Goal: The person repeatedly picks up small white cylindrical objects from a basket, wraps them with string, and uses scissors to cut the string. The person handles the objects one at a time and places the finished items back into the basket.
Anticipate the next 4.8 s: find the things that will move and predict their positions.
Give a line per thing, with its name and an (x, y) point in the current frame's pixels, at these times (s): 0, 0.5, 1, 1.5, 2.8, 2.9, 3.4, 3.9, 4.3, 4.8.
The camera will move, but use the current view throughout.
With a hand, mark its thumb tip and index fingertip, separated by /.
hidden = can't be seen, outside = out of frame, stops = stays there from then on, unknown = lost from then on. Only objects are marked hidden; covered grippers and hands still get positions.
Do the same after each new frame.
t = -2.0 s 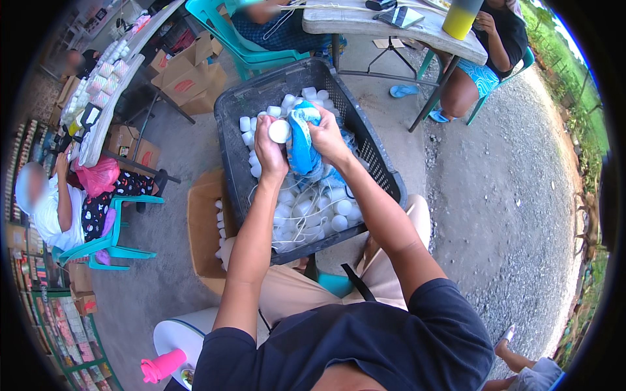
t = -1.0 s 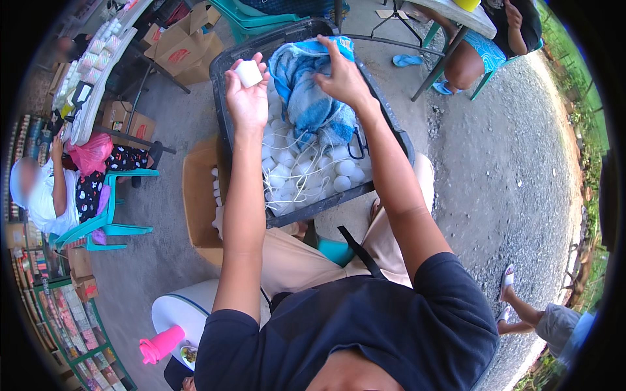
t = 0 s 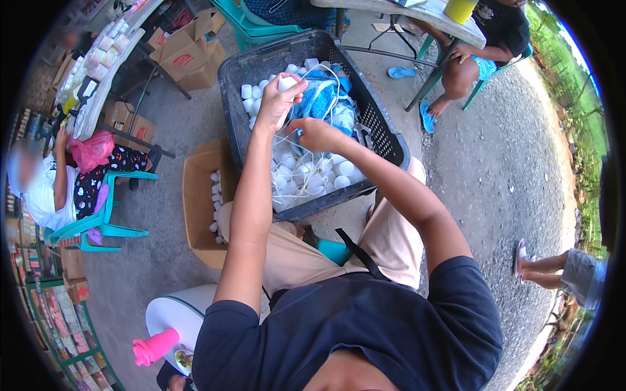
small white cylinder: (288, 87) (275, 90) (281, 84) (286, 80) (278, 76) (277, 75) (288, 74) (294, 74) (300, 90) (302, 94)
white string: (308, 156) (292, 149) (304, 142) (311, 142) (302, 137) (302, 137) (303, 137) (304, 129) (306, 138) (307, 136)
left hand: (305, 83)/(300, 79) (281, 69)/(281, 75) (269, 70)/(286, 67) (271, 70)/(284, 70) (272, 71)/(270, 70) (271, 70)/(267, 69) (284, 71)/(277, 65) (297, 74)/(290, 60) (307, 93)/(307, 81) (302, 80)/(309, 80)
right hand: (304, 135)/(293, 127) (312, 108)/(307, 102) (315, 67)/(314, 66) (307, 73)/(305, 75) (303, 82)/(309, 75) (302, 83)/(307, 80) (304, 86)/(308, 79) (303, 85)/(312, 79) (312, 83)/(308, 75) (314, 79)/(318, 79)

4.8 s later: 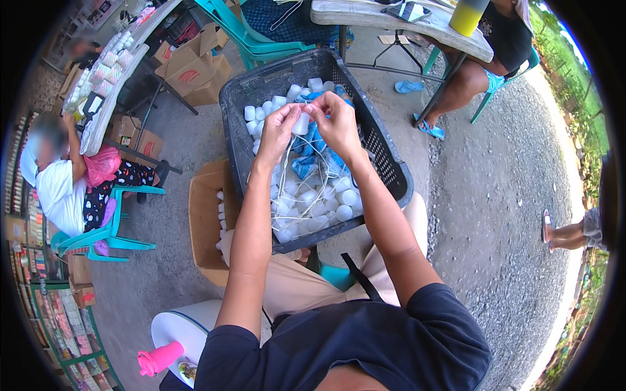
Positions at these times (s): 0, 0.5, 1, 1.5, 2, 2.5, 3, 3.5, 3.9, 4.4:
small white cylinder: (300, 123) (299, 131) (293, 126) (288, 118) (299, 124) (305, 130) (299, 125) (274, 115) (286, 148) (290, 170)
white string: (303, 174) (304, 176) (304, 178) (305, 177) (303, 179) (302, 181) (303, 180) (300, 185) (308, 190) (306, 196)
blue-handled scissors: (373, 164) (373, 164) (373, 164) (373, 164) (373, 164) (373, 164) (373, 164) (373, 164) (361, 166) (381, 118)
left hand: (300, 108)/(307, 108) (301, 109)/(303, 111) (302, 111)/(300, 114) (305, 106)/(298, 106) (297, 104)/(298, 105) (303, 106)/(309, 101) (287, 103)/(294, 101) (265, 111)/(288, 107) (285, 154)/(295, 135) (294, 173)/(296, 159)
right hand: (312, 107)/(316, 107) (312, 110)/(311, 108) (309, 111)/(309, 110) (307, 105)/(305, 108) (303, 108)/(304, 109) (308, 106)/(307, 107) (305, 108)/(309, 110) (307, 154)/(312, 156) (361, 161)/(362, 135) (366, 130)/(364, 95)

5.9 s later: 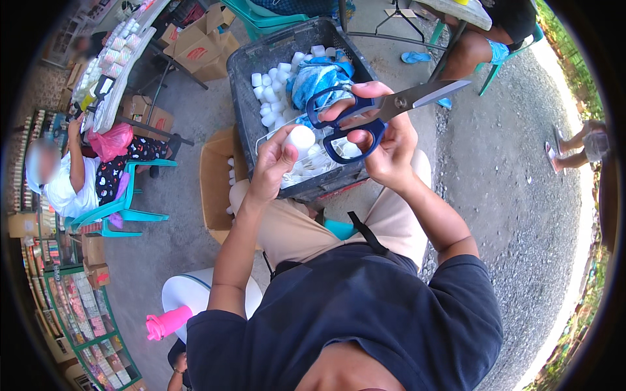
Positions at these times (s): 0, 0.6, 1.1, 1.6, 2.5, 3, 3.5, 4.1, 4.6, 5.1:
small white cylinder: (299, 142) (236, 108) (233, 133) hidden hidden hidden hidden hidden hidden hidden
small white cylinder: hidden hidden hidden hidden (270, 74) (286, 69) (294, 70) (288, 73) (259, 84) (232, 95)
blue and white towel: (317, 85) (317, 85) (317, 85) (321, 92) (323, 59) (311, 68) (329, 68) (307, 76) (297, 72) (323, 88)
white string: (289, 161) (281, 154) (299, 152) stops
blue-handled scissors: (374, 110) (316, 149) (308, 137) (361, 124) stops
left hand: (294, 144)/(307, 129) (236, 112)/(246, 91) (225, 140)/(231, 124) (228, 192)/(224, 193) (271, 88)/(280, 79) (296, 74)/(291, 61) (283, 73)/(287, 66) (294, 70)/(291, 59) (267, 57)/(282, 48) (220, 93)/(226, 90)
right hand: (341, 135)/(336, 99) (315, 157)/(299, 148) (302, 122)/(297, 134) (321, 81)/(340, 89) (335, 49)/(329, 43) (306, 63)/(296, 62) (322, 48)/(316, 45) (301, 66)/(294, 68) (294, 65)/(292, 50) (322, 78)/(331, 73)

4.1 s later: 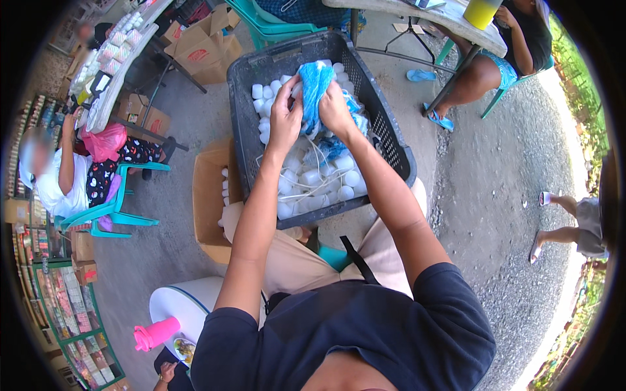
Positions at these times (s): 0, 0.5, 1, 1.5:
small white cylinder: (296, 91) (263, 100) (232, 110) (252, 154)
blue and white towel: (319, 100) (309, 96) (333, 112) (343, 110)
white string: (305, 174) (305, 174) (305, 174) (293, 168)
left hand: (303, 88)/(301, 75) (274, 71)/(293, 62) (220, 107)/(226, 102) (246, 120)/(250, 122)
right hand: (311, 84)/(303, 84) (304, 83)/(303, 66) (331, 98)/(341, 92) (271, 120)/(279, 129)

